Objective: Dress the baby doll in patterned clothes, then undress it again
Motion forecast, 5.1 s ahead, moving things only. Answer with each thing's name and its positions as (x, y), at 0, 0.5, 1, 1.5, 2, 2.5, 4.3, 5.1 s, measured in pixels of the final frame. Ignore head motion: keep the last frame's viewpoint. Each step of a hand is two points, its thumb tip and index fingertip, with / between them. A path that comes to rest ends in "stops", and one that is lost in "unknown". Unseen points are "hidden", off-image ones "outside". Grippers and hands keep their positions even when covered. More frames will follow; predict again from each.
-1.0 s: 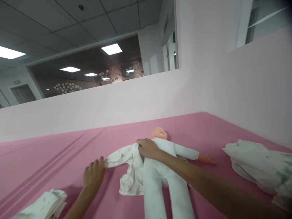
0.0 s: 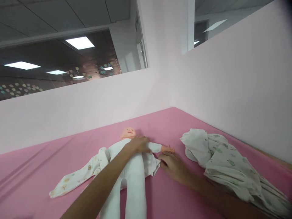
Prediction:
baby doll with white cloth body: (130, 163) (119, 173) (115, 175) (117, 176) (117, 178) (118, 175) (111, 184) (111, 184)
white patterned baby shirt: (105, 163) (140, 165) (142, 169) (141, 172) (145, 165) (146, 162) (136, 160) (129, 160)
left hand: (152, 153)/(150, 143) (139, 149)/(135, 148) (138, 154)/(135, 152) (147, 154)/(147, 147) (146, 139)/(146, 140) (147, 148)/(143, 150) (92, 168)/(91, 172) (103, 164)/(103, 158)
right hand: (164, 161)/(163, 167) (178, 142)/(179, 146) (176, 138)/(175, 139) (137, 156)/(142, 147) (147, 140)/(149, 146) (151, 142)/(153, 145) (123, 180)/(124, 182) (121, 177)/(120, 179)

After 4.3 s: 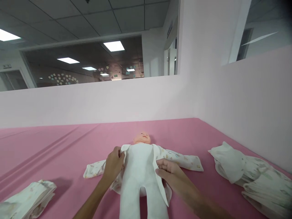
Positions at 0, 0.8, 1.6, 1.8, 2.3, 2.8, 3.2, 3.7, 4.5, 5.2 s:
white patterned baby shirt: (157, 158) (154, 155) (135, 167) (134, 168) (133, 170) (134, 169) (135, 170) stops
left hand: (123, 153)/(122, 156) (138, 151)/(136, 147) (136, 145)/(137, 148) (136, 146)/(137, 148) (137, 146)/(138, 147) (137, 143)/(139, 146) (137, 144)/(138, 148) (138, 148)/(140, 149) (138, 148)/(137, 144) (139, 148)/(138, 144)
right hand: (156, 170)/(156, 172) (154, 167)/(153, 169) (145, 140)/(146, 142) (146, 141)/(145, 143) (142, 141)/(141, 144) (144, 139)/(142, 141) (141, 143)/(139, 145) (140, 147)/(140, 154) (141, 149)/(137, 147) (142, 148)/(138, 146)

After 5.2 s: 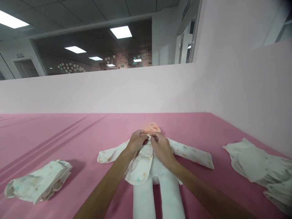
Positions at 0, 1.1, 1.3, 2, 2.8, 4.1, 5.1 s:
left hand: (149, 138)/(148, 134) (150, 139)/(148, 141) (151, 137)/(149, 139) (150, 137)/(150, 139) (150, 134)/(152, 136) (145, 134)/(146, 138) (148, 136)/(149, 137)
right hand: (153, 137)/(148, 135) (157, 137)/(152, 135) (157, 137)/(152, 134) (156, 136)/(151, 135) (158, 133)/(158, 138) (157, 134)/(162, 138) (154, 134)/(153, 138)

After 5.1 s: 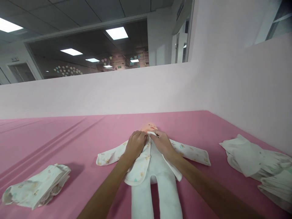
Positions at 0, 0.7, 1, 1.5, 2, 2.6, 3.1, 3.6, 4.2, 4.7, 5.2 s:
white patterned baby shirt: (144, 158) (145, 158) (145, 158) (145, 158) (145, 157) (148, 155) (149, 152) (146, 152) (149, 152) stops
left hand: (145, 136)/(146, 137) (146, 136)/(147, 138) (147, 138)/(148, 140) (147, 135)/(146, 140) (146, 134)/(146, 137) (145, 139)/(145, 139) (144, 147)/(146, 151) (141, 143)/(143, 147) (145, 143)/(146, 147) (145, 144)/(147, 149) (146, 145)/(147, 151)
right hand: (151, 134)/(150, 138) (150, 138)/(144, 140) (151, 141)/(145, 145) (151, 141)/(146, 136) (150, 141)/(146, 139) (155, 140)/(153, 142) (160, 149)/(160, 149) (159, 143)/(161, 144) (157, 139)/(158, 141) (155, 141)/(154, 145) (155, 144)/(153, 149)

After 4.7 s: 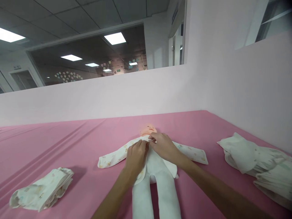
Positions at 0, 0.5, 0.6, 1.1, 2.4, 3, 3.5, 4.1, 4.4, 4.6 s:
white patterned baby shirt: (148, 153) (149, 154) (149, 154) (149, 154) (150, 147) stops
left hand: (145, 146)/(146, 150) (145, 146)/(146, 152) (145, 147)/(145, 152) (147, 143)/(146, 149) (139, 157)/(141, 162) (144, 156)/(149, 158) (147, 158)/(153, 162) (151, 154)/(154, 160) stops
right hand: (154, 142)/(153, 146) (154, 144)/(151, 150) (153, 144)/(149, 146) (149, 143)/(147, 143) (166, 162)/(164, 162) (161, 153)/(161, 159) (160, 158)/(157, 163) (160, 167)/(152, 154) stops

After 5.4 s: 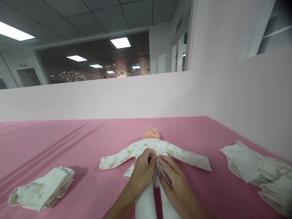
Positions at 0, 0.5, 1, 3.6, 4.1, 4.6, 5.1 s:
white patterned baby shirt: (154, 150) (155, 154) (154, 147) (258, 153) stops
white patterned baby pants: (43, 188) (43, 188) (43, 188) (146, 169) (143, 175) (144, 177) (145, 175)
left hand: (156, 155)/(158, 159) (141, 183)/(144, 176) (133, 146)/(135, 150) unknown
right hand: (163, 174)/(156, 157) (180, 179)/(176, 184) (170, 147)/(175, 154) (187, 125)/(179, 129) (181, 140)/(189, 148) (187, 146)/(183, 148) (184, 148)/(179, 147)

